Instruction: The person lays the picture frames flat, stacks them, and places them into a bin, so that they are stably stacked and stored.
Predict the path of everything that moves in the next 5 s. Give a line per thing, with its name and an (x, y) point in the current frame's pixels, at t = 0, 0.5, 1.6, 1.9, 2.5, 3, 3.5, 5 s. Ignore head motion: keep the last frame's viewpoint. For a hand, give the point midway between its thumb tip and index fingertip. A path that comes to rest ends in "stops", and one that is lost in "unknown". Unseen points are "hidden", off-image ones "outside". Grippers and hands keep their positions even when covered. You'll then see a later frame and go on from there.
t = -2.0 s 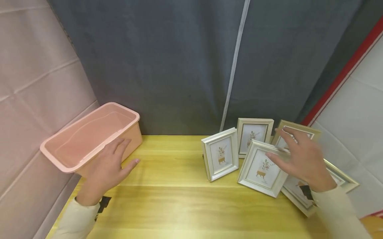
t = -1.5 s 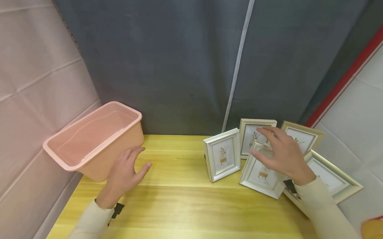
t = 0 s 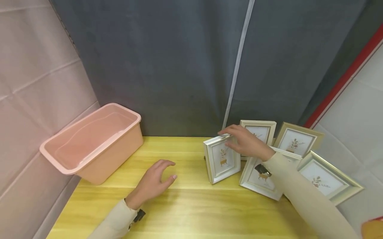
white picture frame: (223, 158) (223, 159) (211, 169) (209, 180) (209, 185) (210, 182) (210, 182) (202, 179)
left hand: (176, 171) (183, 173) (191, 172) (191, 174) (195, 184) (191, 183) (189, 184) (179, 177)
right hand: (223, 140) (221, 140) (219, 151) (217, 160) (223, 163) (227, 160) (229, 163) (227, 175)

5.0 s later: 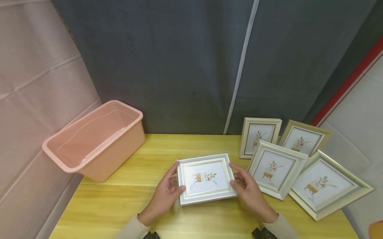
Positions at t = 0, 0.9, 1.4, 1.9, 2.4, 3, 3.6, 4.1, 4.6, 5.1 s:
right hand: (231, 174) (223, 184) (222, 183) (221, 183) (222, 184) (236, 171) (269, 156) (284, 152) stops

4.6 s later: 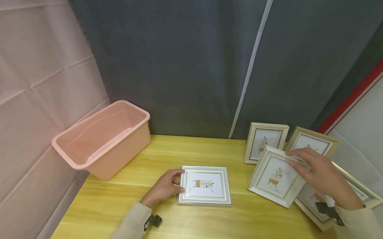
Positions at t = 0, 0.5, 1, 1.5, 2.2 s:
white picture frame: (277, 176) (277, 176) (277, 182) (266, 180) (240, 183)
left hand: (184, 182) (184, 181) (183, 181) (184, 174) (209, 168)
right hand: (289, 160) (289, 159) (291, 163) (288, 162) (262, 163)

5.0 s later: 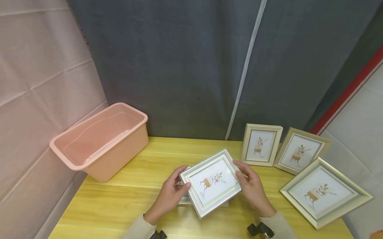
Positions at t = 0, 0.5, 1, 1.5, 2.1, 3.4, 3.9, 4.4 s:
white picture frame: (211, 183) (212, 180) (210, 181) (209, 182) (205, 181) (201, 183) stops
left hand: (189, 176) (189, 176) (189, 178) (188, 179) (182, 172) (180, 175) stops
right hand: (236, 168) (236, 168) (235, 171) (233, 175) (228, 180) (222, 186) (230, 184) (253, 176)

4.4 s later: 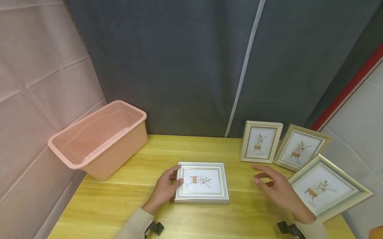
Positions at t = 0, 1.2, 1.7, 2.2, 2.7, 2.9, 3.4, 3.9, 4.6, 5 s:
cream-gold picture frame: (319, 189) (319, 189) (319, 189) (318, 189) (319, 190) (319, 191) (316, 192) (310, 193) (291, 191) (277, 190)
right hand: (253, 174) (315, 155) (332, 153) (333, 160) (335, 166) (335, 168) (334, 168) (329, 169) (308, 166) (293, 166)

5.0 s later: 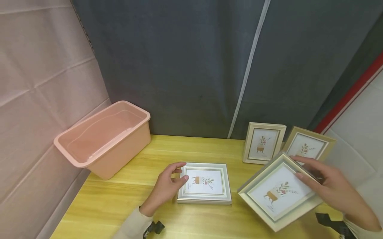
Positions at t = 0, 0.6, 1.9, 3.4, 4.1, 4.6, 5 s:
cream-gold picture frame: (279, 192) (251, 196) (229, 201) (216, 183) (211, 179) (207, 179) (205, 180)
left hand: (187, 171) (208, 178) (217, 188) (193, 175) (185, 171) (182, 168) (180, 162)
right hand: (296, 168) (265, 169) (242, 173) (239, 164) (237, 167) (232, 173) (232, 175)

